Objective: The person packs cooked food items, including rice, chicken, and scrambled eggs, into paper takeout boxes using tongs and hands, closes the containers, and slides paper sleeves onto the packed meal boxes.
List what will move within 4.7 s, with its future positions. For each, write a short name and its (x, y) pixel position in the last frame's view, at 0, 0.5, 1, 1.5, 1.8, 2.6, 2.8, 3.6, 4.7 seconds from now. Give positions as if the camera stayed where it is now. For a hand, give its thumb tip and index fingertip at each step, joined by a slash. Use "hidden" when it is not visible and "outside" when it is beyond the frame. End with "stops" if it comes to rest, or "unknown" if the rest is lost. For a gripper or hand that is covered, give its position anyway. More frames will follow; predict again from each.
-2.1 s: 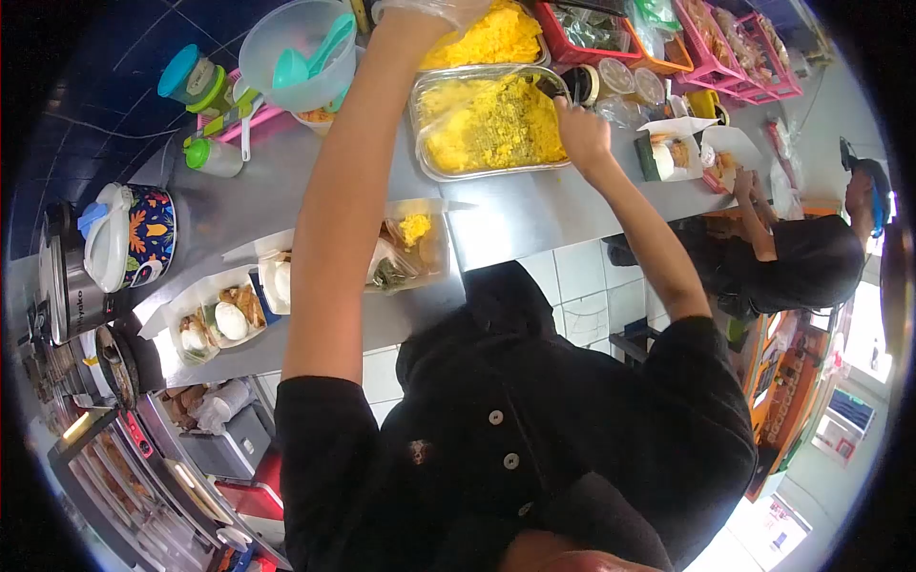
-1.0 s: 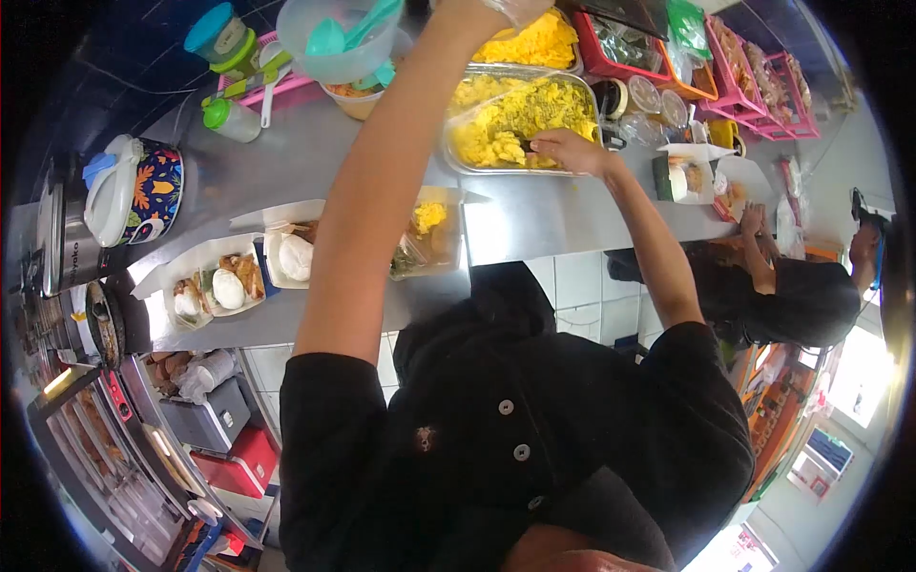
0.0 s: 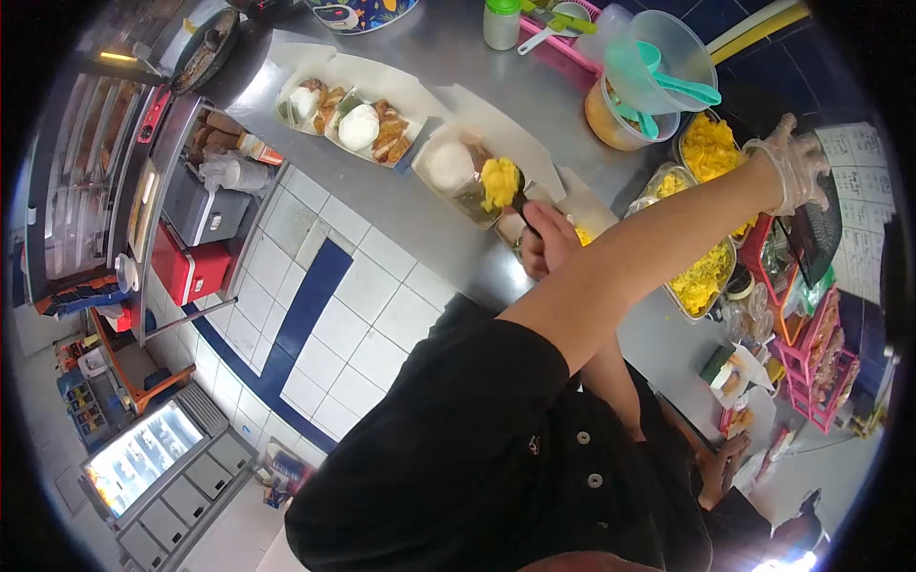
black serving spoon: (511, 194) (507, 177) (579, 265) (660, 231) (686, 219) (671, 239) (686, 268) (402, 120) (691, 245)
black mesh food cover: (801, 207) (802, 201) (815, 235) (825, 235) (825, 229) (808, 234) (809, 228) (793, 193) (814, 227)
right hand: (536, 207)/(535, 200) (525, 210)/(524, 184) (605, 294)/(603, 276) (699, 273)/(709, 271) (679, 228)/(682, 226) (688, 250)/(677, 247) (702, 282)/(689, 278) (421, 152)/(412, 117) (688, 276)/(692, 268)

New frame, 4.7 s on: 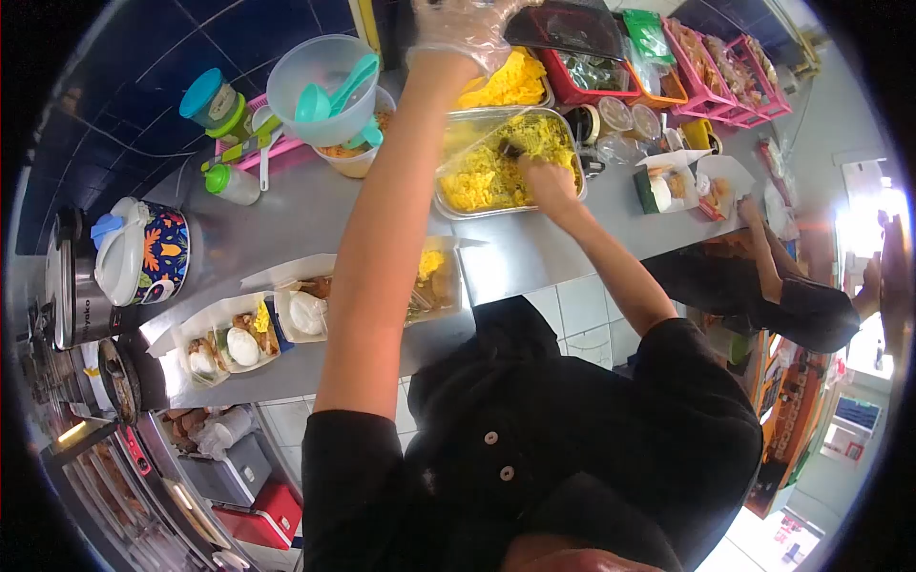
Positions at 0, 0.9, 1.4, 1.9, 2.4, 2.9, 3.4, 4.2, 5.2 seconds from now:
black serving spoon: (514, 152) (514, 175) (324, 274) (204, 357) (201, 358) (327, 262) (507, 162) stops
black mesh food cover: (541, 26) (536, 16) (524, 15) (511, 15) (513, 20) (519, 28) (511, 56) (503, 124) (503, 124)
left hand: (509, 40)/outside (506, 39)/outside (519, 37)/(534, 2) (506, 37)/(524, 14) (511, 47)/(531, 21) (494, 59)/(529, 34) (493, 120)/(544, 76) (529, 253)/(555, 218) (387, 322)/(376, 315)
right hand: (533, 178)/(529, 169) (530, 175)/(527, 185) (441, 272)/(443, 277) (219, 359)/(208, 351) (217, 358)/(203, 350) (394, 272)/(399, 286) (556, 194)/(555, 197) (611, 244)/(592, 240) (479, 296)/(480, 287)

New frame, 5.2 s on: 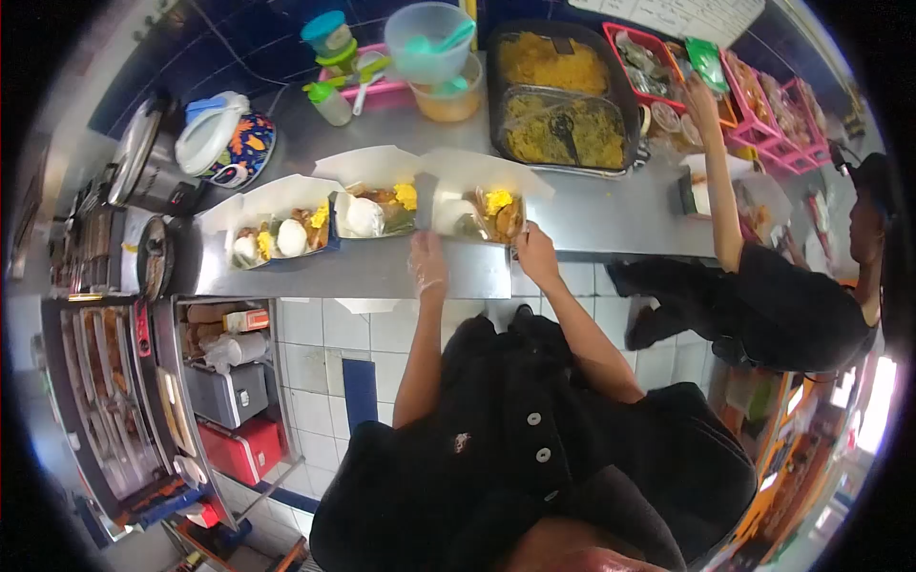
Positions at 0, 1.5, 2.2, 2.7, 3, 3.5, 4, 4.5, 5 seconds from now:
orange Mang Katsu takeout box: (477, 214) (545, 214) (543, 216) (557, 205) (559, 206) (561, 201) (567, 200) (567, 200) (572, 194)
left hand: (434, 233)/(425, 232) (522, 212)/(494, 196) (516, 218)/(498, 209) (535, 246)/(549, 203) (537, 243)/(552, 206) (548, 237)/(559, 199) (547, 237)/(561, 200) (547, 236)/(560, 201) (562, 232)/(565, 196)
right hand: (521, 233)/(523, 230) (579, 202)/(581, 206) (568, 212)/(577, 205) (572, 244)/(558, 204) (570, 244)/(555, 212) (569, 240)/(557, 212) (651, 137)/(640, 146) (651, 153)/(644, 154) (624, 196)/(618, 204)

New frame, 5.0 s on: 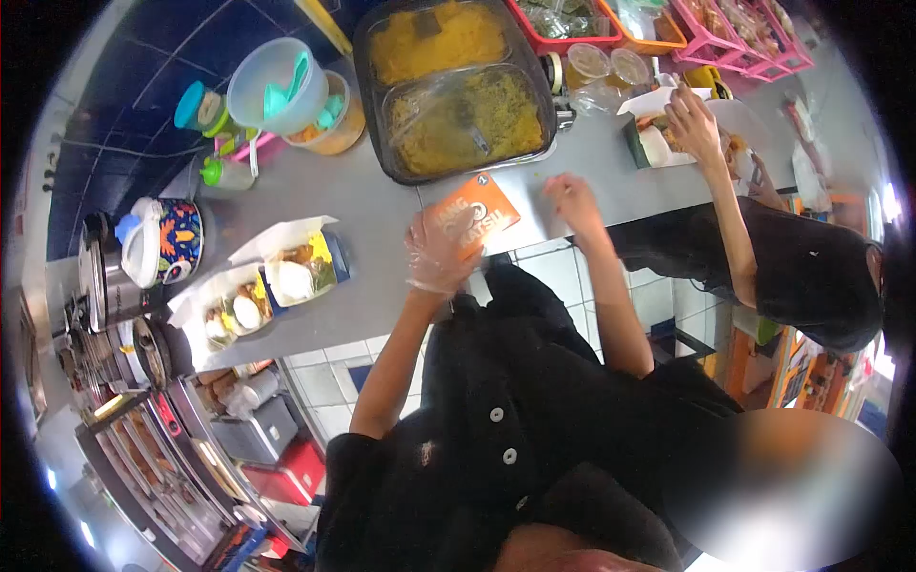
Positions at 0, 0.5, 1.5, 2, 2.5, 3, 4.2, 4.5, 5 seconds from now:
orange Mang Katsu takeout box: (471, 216) (453, 226) hidden hidden hidden (407, 296) (479, 215) stops
small white paper order slip: hidden hidden hidden hidden (245, 404) (380, 412) (537, 207) (542, 247) (394, 268)
left hand: (479, 249)/(471, 210) (475, 253)/(467, 214) (230, 433)/(221, 436) (164, 545)/(165, 542) (243, 412)/(247, 410) (368, 410)/(365, 403) (483, 255)/(470, 209) (460, 260)/(432, 216) (289, 244)/(292, 230)
right hand: (547, 182)/(543, 193) (504, 231)/(506, 237) (372, 330)/(380, 314) (285, 383)/(295, 376) (320, 424)/(333, 421) (377, 413)/(378, 405) (530, 214)/(546, 200) (548, 234)/(552, 228) (381, 270)/(387, 240)

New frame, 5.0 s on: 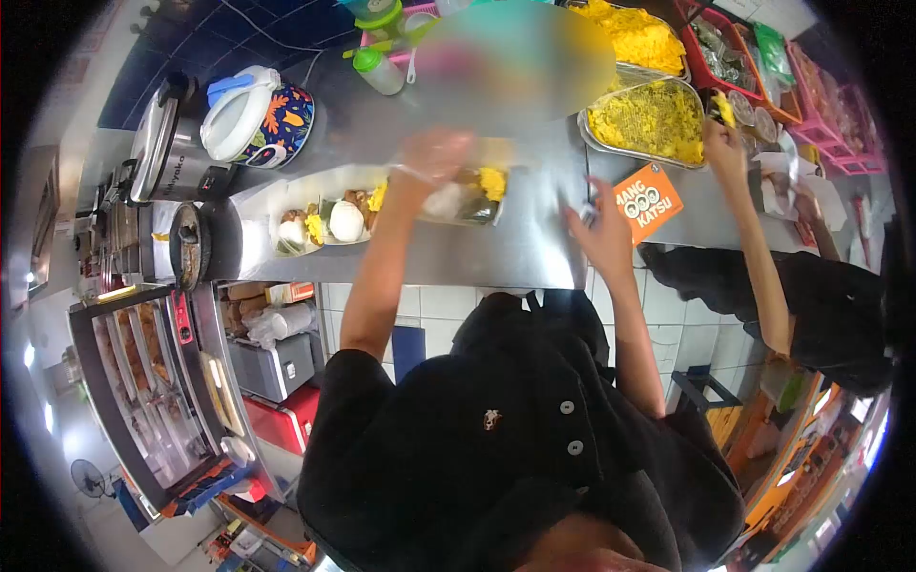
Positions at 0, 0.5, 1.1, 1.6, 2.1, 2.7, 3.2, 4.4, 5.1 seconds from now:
orange Mang Katsu takeout box: (464, 196) (488, 205) (491, 198) (483, 211) (484, 214) (488, 205) stops
small white paper order slip: (587, 214) hidden hidden hidden hidden hidden (556, 287) (538, 220) (543, 205)
left hand: (456, 155)/(463, 142) (469, 224)/(465, 201) (461, 186)/(441, 191) (462, 214)/(444, 202) (470, 251)/(492, 199) (482, 238)/(496, 202) (498, 235)/(499, 197) (507, 229)/(497, 184) (514, 229)/(507, 185)
right hand: (574, 212)/(586, 185) (542, 229)/(540, 216) (530, 191)/(543, 211) (522, 217)/(532, 216) (502, 261)/(493, 212) (509, 244)/(504, 212) (562, 256)/(563, 240) (549, 202)/(553, 196) (723, 125)/(714, 134)

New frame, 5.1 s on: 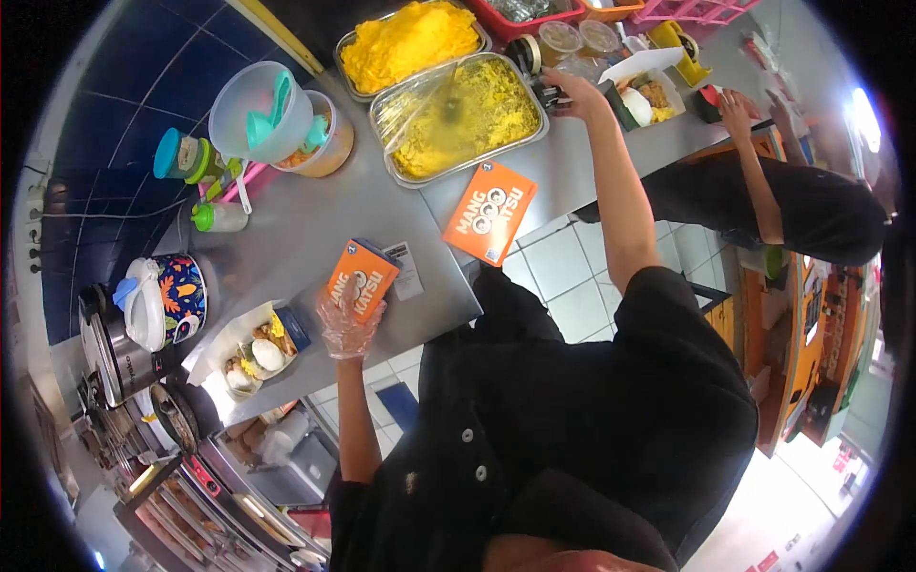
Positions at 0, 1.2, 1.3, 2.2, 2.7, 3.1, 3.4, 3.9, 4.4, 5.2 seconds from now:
orange Mang Katsu takeout box: (359, 282) (358, 281) (358, 281) (361, 281) (357, 282) (349, 293) (343, 297) (352, 288) (364, 281) (361, 289)
left hand: (383, 305)/(352, 276) (380, 305)/(353, 274) (380, 306)/(352, 273) (384, 301)/(353, 272) (382, 302)/(354, 278) (374, 305)/(346, 286) (371, 307)/(343, 289) (378, 302)/(348, 280) (387, 307)/(361, 274) (245, 337)/(244, 327)
right hand: (546, 68)/(544, 81) (567, 89)/(563, 88) (566, 87)/(562, 83) (550, 102)/(550, 107) (447, 219)/(444, 223) (386, 284)/(395, 290) (391, 283)/(403, 285) (395, 278)/(406, 270) (423, 284)/(421, 264) (296, 338)/(306, 322)

